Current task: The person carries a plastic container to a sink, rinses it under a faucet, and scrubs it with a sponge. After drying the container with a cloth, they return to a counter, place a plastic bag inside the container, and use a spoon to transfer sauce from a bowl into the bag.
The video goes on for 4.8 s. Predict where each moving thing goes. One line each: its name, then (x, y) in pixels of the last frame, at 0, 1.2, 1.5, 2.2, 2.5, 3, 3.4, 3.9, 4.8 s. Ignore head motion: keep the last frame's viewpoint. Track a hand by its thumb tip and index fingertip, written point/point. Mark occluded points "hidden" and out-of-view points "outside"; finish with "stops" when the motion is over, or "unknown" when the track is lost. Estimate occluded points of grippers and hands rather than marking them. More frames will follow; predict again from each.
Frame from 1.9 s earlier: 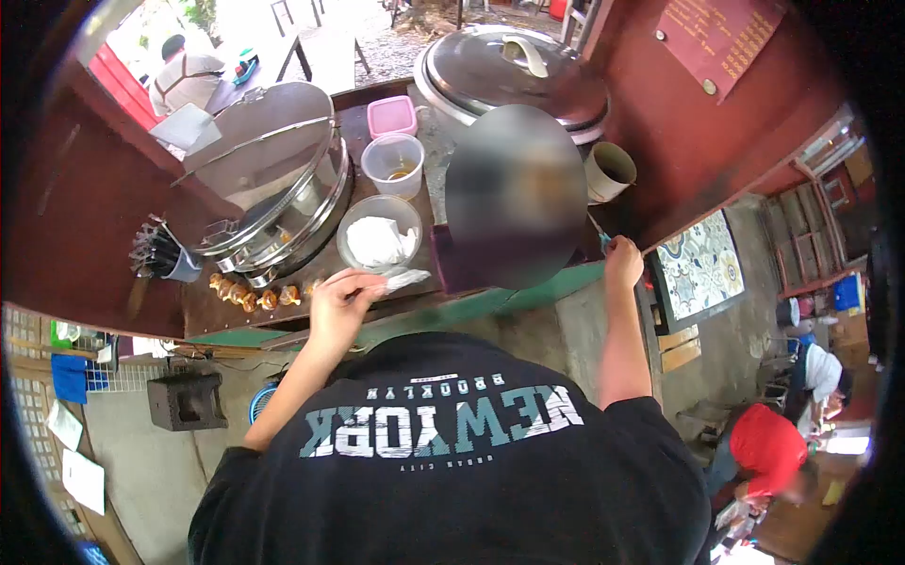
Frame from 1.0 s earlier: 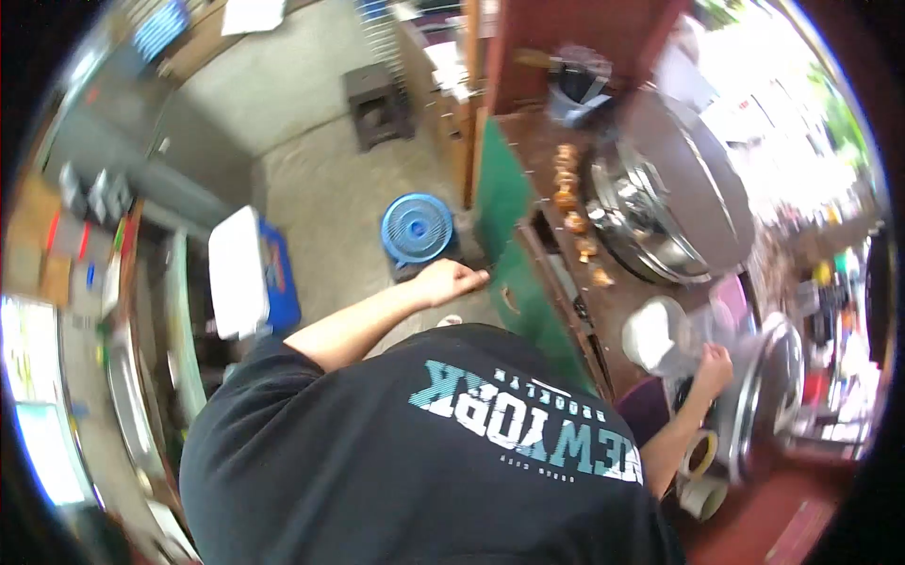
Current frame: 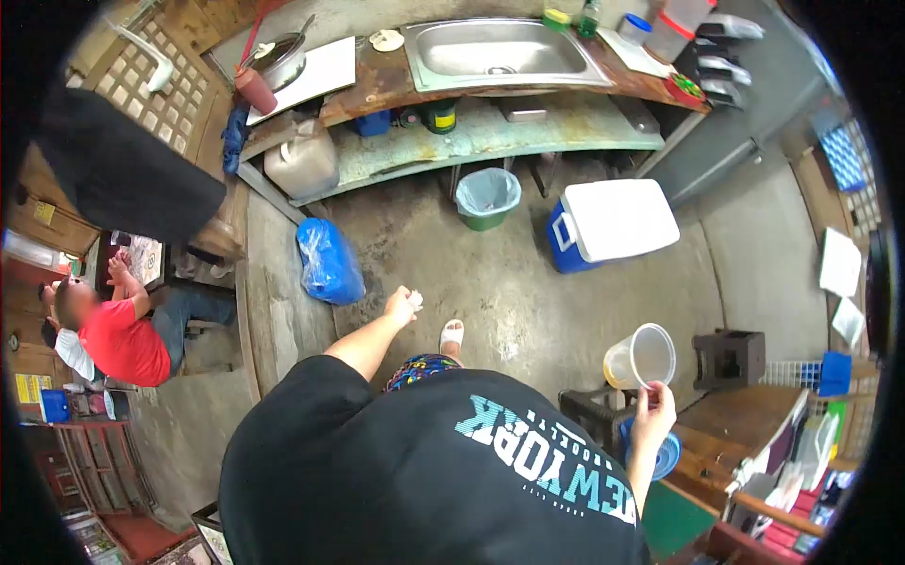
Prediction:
clear plastic container: (639, 359) (578, 79) (532, 83) (442, 214) (449, 245) (447, 215) (466, 52) (503, 6) (503, 11)
left hand: (414, 298)/(413, 298) (503, 186)/(503, 189) (514, 139)/(495, 120) (465, 213)/(420, 220) (473, 248)/(426, 249) (468, 220)/(424, 216) (486, 71)/(423, 52) (512, 21)/(479, 1) (509, 20)/(484, 5)
right hand: (646, 389)/(652, 385) (601, 86)/(597, 79) (560, 84)/(555, 79) (478, 199)/(471, 192) (460, 203)/(457, 192) (503, 209)/(503, 208) (510, 26)/(506, 27) outside outside

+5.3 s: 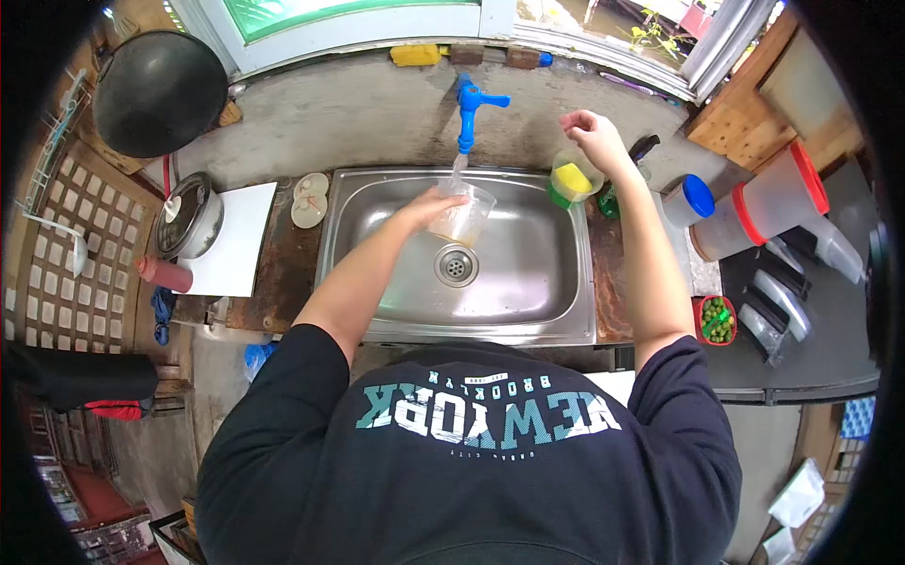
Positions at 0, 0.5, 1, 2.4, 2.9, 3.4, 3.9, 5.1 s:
clear plastic container: (462, 212) (448, 226) (438, 239) (418, 248) (415, 249) (413, 250) (409, 246) (403, 236)
yellow and green sponge: (571, 179) (571, 179) (571, 179) (571, 179) (571, 182) (570, 185) hidden (507, 141)
left hand: (470, 200)/(464, 200) (455, 210)/(444, 216) (449, 235)/(425, 213) (428, 258)/(409, 219) (422, 259)/(400, 218) (421, 260)/(396, 217) (416, 267)/(396, 220) (425, 255)/(405, 205)
right hand: (570, 132)/(564, 122) (506, 100)/(507, 96) (568, 184)/(571, 177) (458, 182)/(453, 180) (496, 115)/(497, 113) (573, 184)/(575, 177) (569, 174)/(569, 171) (522, 153)/(511, 115)

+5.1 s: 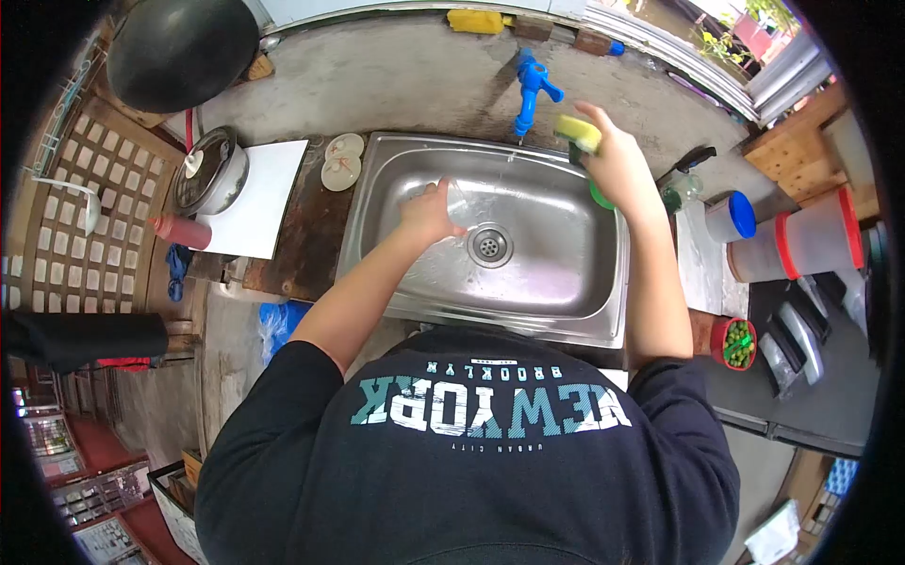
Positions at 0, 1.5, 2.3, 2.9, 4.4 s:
clear plastic container: (441, 212) (476, 248) (479, 238) (490, 236) (486, 218)
yellow and green sponge: (577, 134) (462, 240) (461, 235) (475, 227) (481, 224)
left hand: (463, 235)/(446, 179) (457, 210)/(481, 209) (451, 205)/(479, 202) (455, 211)/(482, 214) (443, 186)/(460, 175)
right hand: (586, 147)/(579, 104) (467, 256)/(459, 248) (474, 258)/(465, 249) (483, 238)/(482, 226) (496, 222)/(496, 211)

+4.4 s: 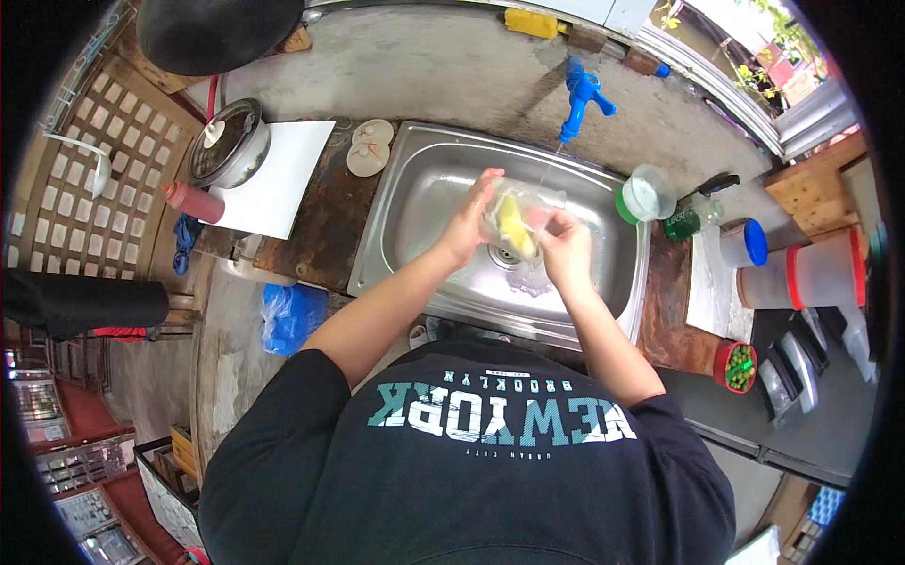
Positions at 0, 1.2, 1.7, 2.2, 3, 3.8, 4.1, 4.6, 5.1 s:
clear plastic container: (523, 220) (535, 236) (544, 247) (545, 240) (556, 243) (553, 240) (552, 237) (545, 241) (546, 224)
yellow and green sponge: (513, 226) (512, 210) (518, 226) (523, 212) (537, 228) (528, 217) (527, 214) (528, 237) (525, 221)
left hand: (485, 183)/(500, 174) (516, 218)/(522, 199) (525, 252)/(530, 197) (517, 229)/(514, 182) (547, 253)/(542, 201) (540, 213)/(544, 213) (542, 229)/(530, 196) (537, 264)/(547, 203) (547, 217)/(530, 185)
right hand: (532, 226)/(532, 215) (512, 253)/(512, 227) (525, 238)/(514, 229) (535, 240)/(543, 227) (549, 229)/(536, 217) (535, 267)/(529, 245) (519, 257)/(518, 228) (538, 224)/(519, 220) (527, 242)/(523, 229)

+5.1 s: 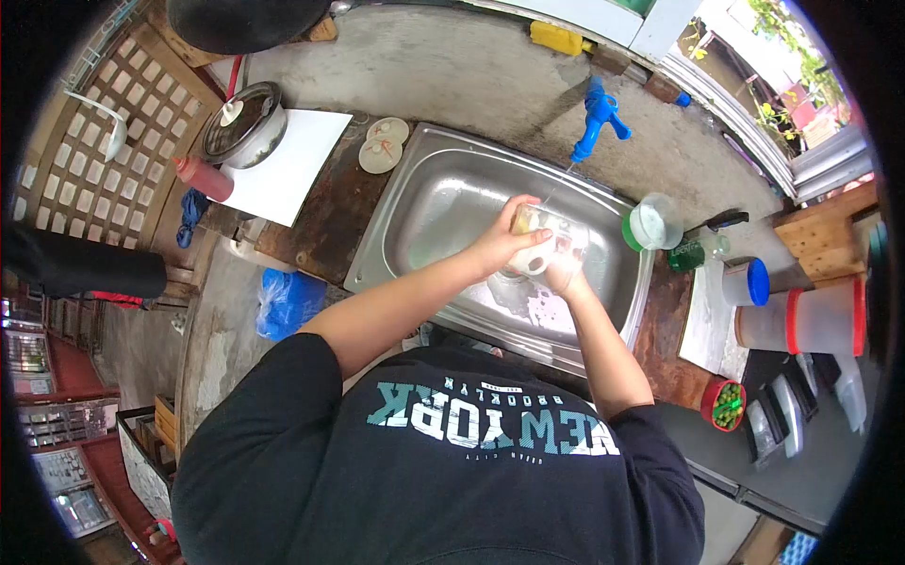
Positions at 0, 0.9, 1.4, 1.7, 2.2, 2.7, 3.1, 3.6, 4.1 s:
clear plastic container: (549, 242) (534, 246) (468, 216) (476, 221) (468, 223) (461, 221) (490, 217) (515, 231) (523, 221)
yellow and green sponge: (527, 237) (511, 246) (641, 227) (656, 224) stops
left hand: (550, 236)/(538, 201) (531, 236)/(528, 206) (465, 222)/(453, 184) (469, 229)/(457, 189) (469, 236)/(458, 194) (466, 237)/(455, 195) (496, 231)/(488, 191) (520, 238)/(512, 193) (504, 191)/(508, 198)
right hand: (528, 258)/(526, 244) (528, 251)/(522, 238) (649, 234)/(651, 225) (663, 219)/(670, 214) (567, 207)/(586, 208) (565, 218)/(554, 215) (529, 189)/(519, 188) (534, 199)/(527, 199) (547, 185)/(539, 182)

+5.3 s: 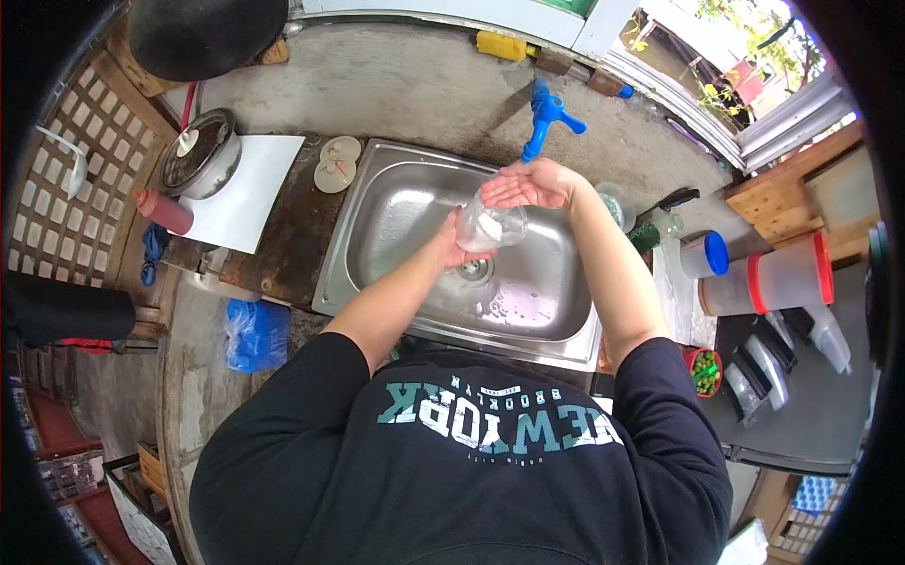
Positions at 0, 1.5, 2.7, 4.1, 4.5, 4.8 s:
clear plastic container: (491, 222) (485, 213) (412, 254) (435, 252) (423, 244) (443, 228)
left hand: (460, 205)/(487, 218) (452, 204)/(478, 214) (405, 254)/(404, 242) (426, 279)/(419, 231) (398, 231)/(394, 225) (411, 218)/(431, 226)
right hand: (503, 168)/(488, 187) (503, 183)/(491, 199) (489, 236)/(486, 236) (456, 233)/(449, 237) (497, 184)/(478, 196) (458, 218)/(455, 219)

